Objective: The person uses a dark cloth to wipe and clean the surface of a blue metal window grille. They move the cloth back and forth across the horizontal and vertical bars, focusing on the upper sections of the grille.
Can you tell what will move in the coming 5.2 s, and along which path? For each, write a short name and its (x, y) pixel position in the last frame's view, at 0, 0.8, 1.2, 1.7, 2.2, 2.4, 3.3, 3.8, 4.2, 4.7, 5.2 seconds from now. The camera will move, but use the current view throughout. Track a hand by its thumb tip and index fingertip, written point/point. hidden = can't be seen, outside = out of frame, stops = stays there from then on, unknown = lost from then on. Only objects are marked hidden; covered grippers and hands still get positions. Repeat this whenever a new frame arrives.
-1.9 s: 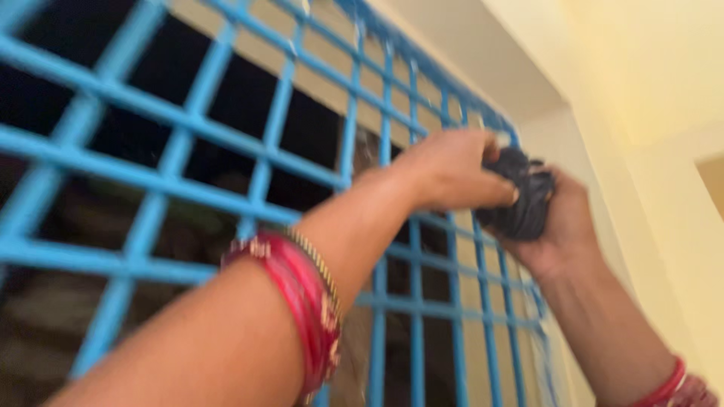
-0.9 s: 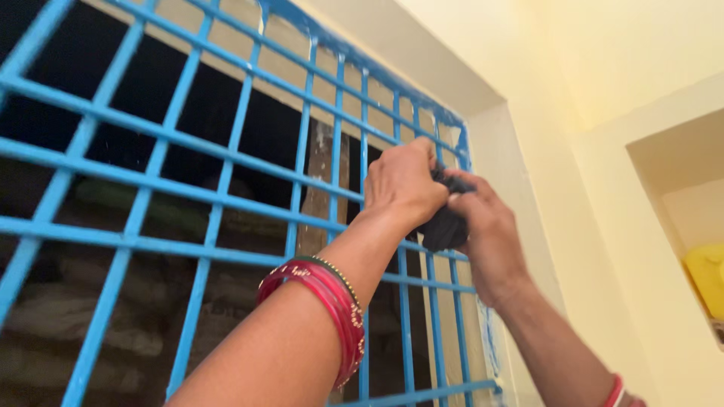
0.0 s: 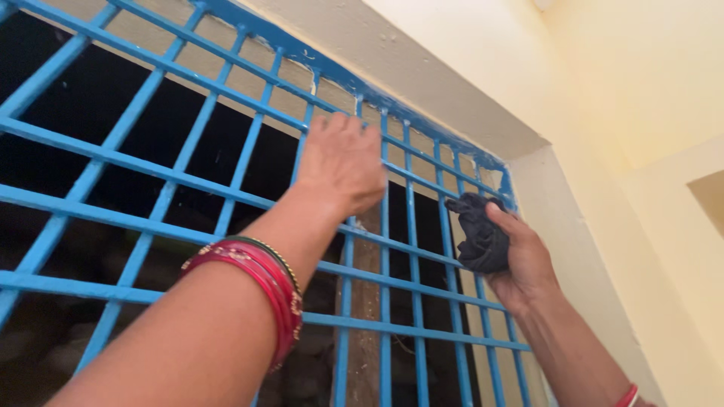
dark cloth: (480, 234) (426, 187) (436, 220) (392, 174) (387, 173) (391, 212) (372, 181) (371, 193) (372, 177) (348, 132) (436, 176)
left hand: (373, 165)/(361, 147) (344, 156)/(339, 140) (342, 153)/(341, 135) (347, 159)/(344, 138) (346, 156)/(342, 134) (345, 155)/(341, 136) (310, 116)/(291, 98) (314, 115)/(289, 101) (311, 108)/(285, 91) (326, 98)/(295, 103) (324, 104)/(289, 98)
right hand: (488, 207)/(476, 205) (417, 200)/(417, 178) (420, 234)/(417, 212) (383, 189)/(388, 162) (380, 186)/(381, 165) (384, 226)/(378, 202) (366, 193)/(362, 168) (364, 205)/(362, 182) (362, 180)/(365, 158) (345, 142)/(340, 118) (435, 186)/(428, 165)

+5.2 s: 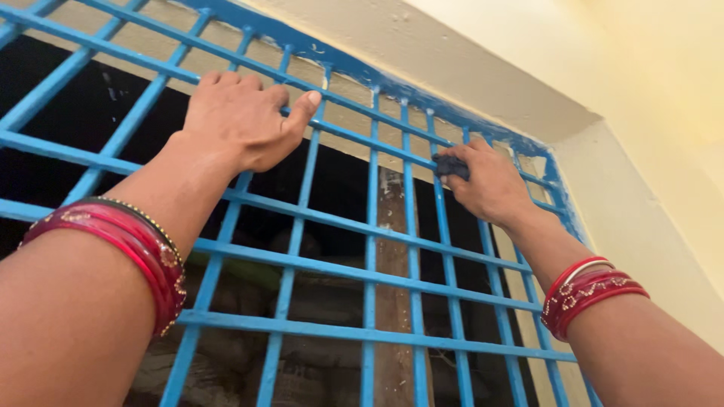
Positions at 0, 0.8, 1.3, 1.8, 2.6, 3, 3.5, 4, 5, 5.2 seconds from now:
dark cloth: (451, 167) (470, 150) (436, 150) (408, 130) (378, 91) (350, 90) (470, 151) (511, 165) (503, 165) (511, 174)
left hand: (313, 99)/(279, 100) (350, 104)/(303, 77) (339, 106)/(309, 94) (333, 99)/(303, 88) (334, 100)/(313, 101) (318, 105)/(312, 76) (353, 106)/(343, 56) (397, 137)/(373, 102) (394, 145)/(368, 107) (395, 148)/(370, 109)
right hand: (452, 178)/(441, 156) (460, 163)/(464, 135) (440, 155)/(416, 142) (412, 138)/(384, 125) (371, 92)/(365, 86) (359, 109)/(345, 82) (478, 166)/(465, 139) (516, 179)/(506, 153) (511, 172)/(484, 152) (519, 177)/(496, 157)

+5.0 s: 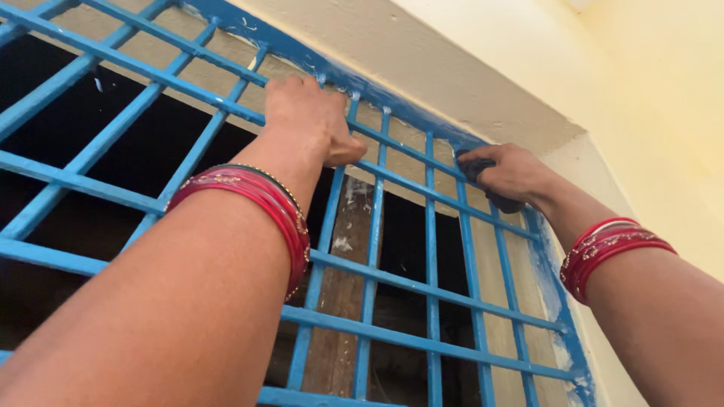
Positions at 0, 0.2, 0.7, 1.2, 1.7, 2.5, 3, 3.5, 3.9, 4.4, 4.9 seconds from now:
dark cloth: (481, 176) (490, 186) (505, 208) (506, 201) (504, 223) (500, 225) (492, 242) (501, 282) (459, 231) (468, 240) (484, 254)
left hand: (349, 146)/(325, 106) (349, 149)/(327, 107) (338, 148)/(316, 106) (329, 147)/(310, 101) (346, 148)/(307, 117) (331, 138)/(310, 117) (337, 141)/(317, 114) (357, 192)/(342, 171) (364, 193)/(355, 171) (380, 191)/(361, 174) (375, 185)/(367, 168)
right hand: (489, 184)/(461, 162) (498, 189)/(474, 168) (511, 210)/(489, 186) (503, 202)/(490, 184) (511, 238)/(498, 214) (514, 243)/(507, 224) (469, 234)/(487, 224) (488, 279)/(487, 264) (446, 226)/(450, 216) (468, 246)/(457, 228) (487, 265)/(474, 248)

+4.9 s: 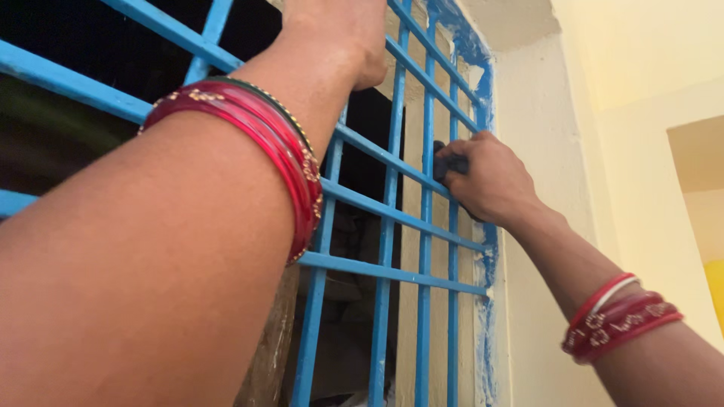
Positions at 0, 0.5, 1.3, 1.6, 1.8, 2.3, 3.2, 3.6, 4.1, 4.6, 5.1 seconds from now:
dark cloth: (449, 166) (447, 177) (480, 220) (467, 226) (467, 215) (467, 236) (476, 248) (500, 227) (464, 244) (471, 231) (443, 213)
left hand: (364, 61)/(358, 36) (358, 82)/(352, 52) (356, 80)/(348, 50) (351, 86)/(349, 63) (365, 77)/(359, 49) (367, 87)/(360, 61) (351, 91)/(348, 67) (351, 92)/(346, 70) (346, 97)/(345, 75) (348, 90)/(347, 64) (348, 95)/(351, 55)
right hand: (450, 178)/(441, 158) (445, 183)/(437, 164) (457, 208)/(454, 205) (450, 225)/(444, 211) (468, 219)/(459, 201) (470, 244)/(453, 229) (462, 243)/(460, 235) (499, 227)/(482, 219) (461, 240)/(459, 223) (470, 233)/(468, 218) (450, 226)/(438, 202)

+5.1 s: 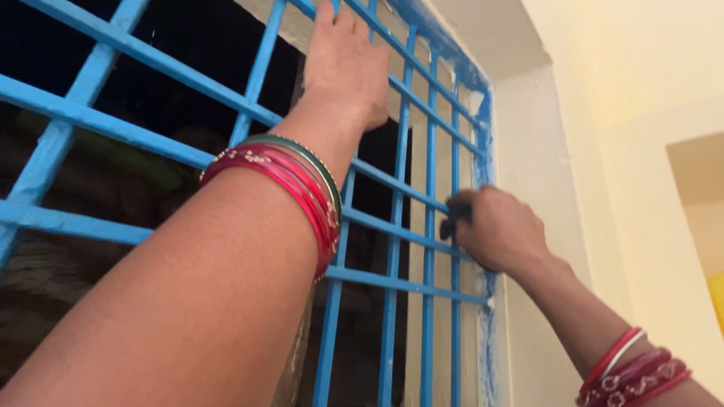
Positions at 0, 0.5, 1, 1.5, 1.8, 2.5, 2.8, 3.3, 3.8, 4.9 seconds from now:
dark cloth: (457, 215) (452, 209) (409, 197) (439, 206) (421, 204) (433, 208) (472, 209) (449, 212) (442, 178) (342, 91)
left hand: (362, 100)/(364, 62) (364, 95)/(365, 57) (365, 91)/(367, 59) (364, 99)/(366, 66) (367, 105)/(370, 70) (393, 123)/(380, 74) (398, 129)/(381, 73) (387, 118)/(386, 57) (267, 44)/(210, 36) outside
right hand: (464, 228)/(452, 204) (460, 215)/(449, 194) (424, 209)/(404, 173) (446, 219)/(429, 187) (432, 219)/(413, 186) (439, 212)/(423, 185) (475, 222)/(462, 196) (458, 224)/(447, 196) (444, 192)/(448, 157) (345, 102)/(344, 82)

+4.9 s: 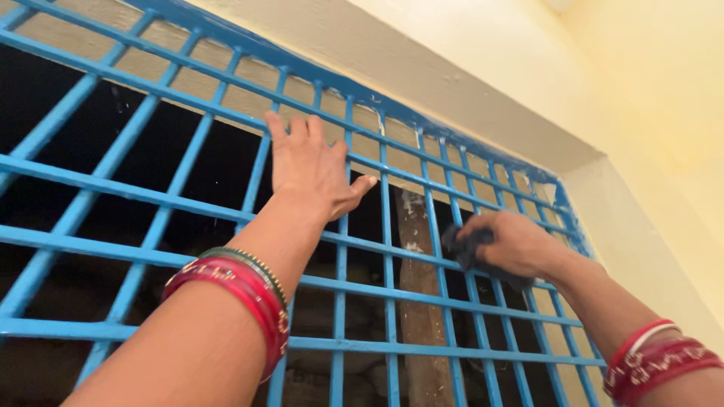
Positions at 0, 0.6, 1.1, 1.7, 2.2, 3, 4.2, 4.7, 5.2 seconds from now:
dark cloth: (468, 246) (415, 236) (402, 142) (347, 142) (350, 113) (297, 77) (338, 139) (327, 134) (332, 143)
left hand: (371, 179)/(329, 150) (326, 134)/(287, 94) (287, 148)/(259, 133) (276, 150)/(254, 121) (290, 149)/(258, 110) (288, 151)/(264, 114) (298, 128)/(268, 115) (284, 128)/(273, 120) (272, 131)/(265, 115)
right hand: (476, 256)/(465, 238) (429, 248)/(419, 230) (394, 132)/(387, 129) (363, 156)/(347, 141) (361, 125)/(357, 105) (307, 95)/(298, 69) (328, 135)/(328, 124) (313, 122)/(311, 116) (344, 151)/(329, 133)

